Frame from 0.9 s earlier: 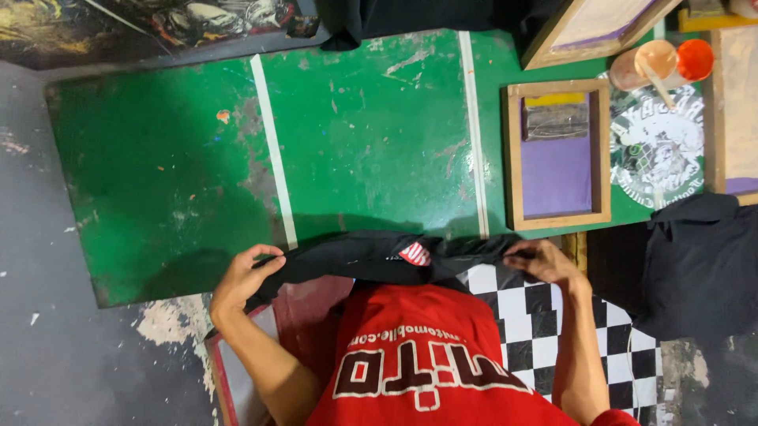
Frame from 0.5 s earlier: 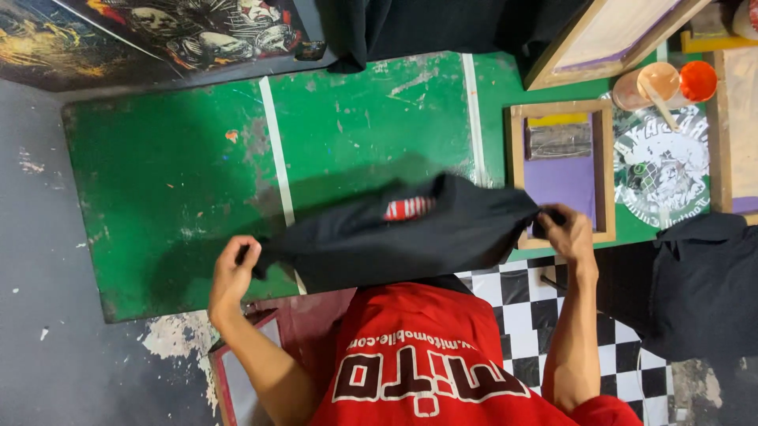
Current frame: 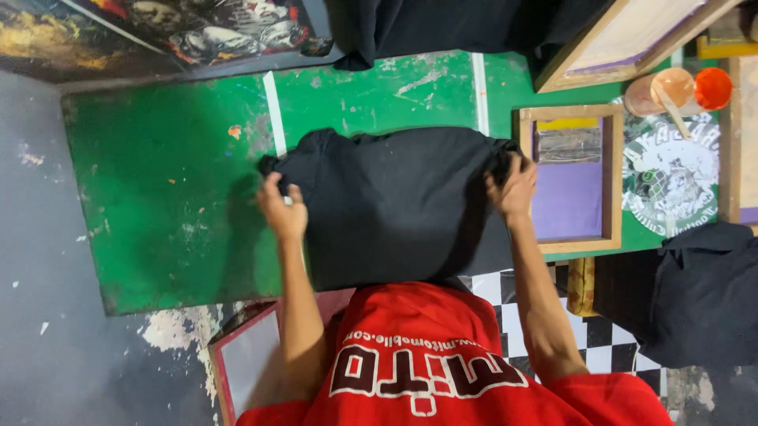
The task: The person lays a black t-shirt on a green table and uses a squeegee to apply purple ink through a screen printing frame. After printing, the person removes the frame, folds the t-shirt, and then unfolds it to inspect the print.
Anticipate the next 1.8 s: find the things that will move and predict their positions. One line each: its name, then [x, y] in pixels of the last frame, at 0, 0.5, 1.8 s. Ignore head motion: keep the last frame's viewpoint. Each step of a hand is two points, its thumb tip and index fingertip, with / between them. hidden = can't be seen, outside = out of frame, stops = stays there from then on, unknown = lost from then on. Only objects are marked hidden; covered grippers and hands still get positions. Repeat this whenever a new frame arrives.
black t-shirt: [391, 204] [395, 210] [388, 233]
left hand: [295, 189]/[281, 176] [328, 270]/[326, 270] [314, 193]/[309, 185]
right hand: [485, 176]/[507, 152] [442, 276]/[450, 253] [459, 166]/[468, 165]

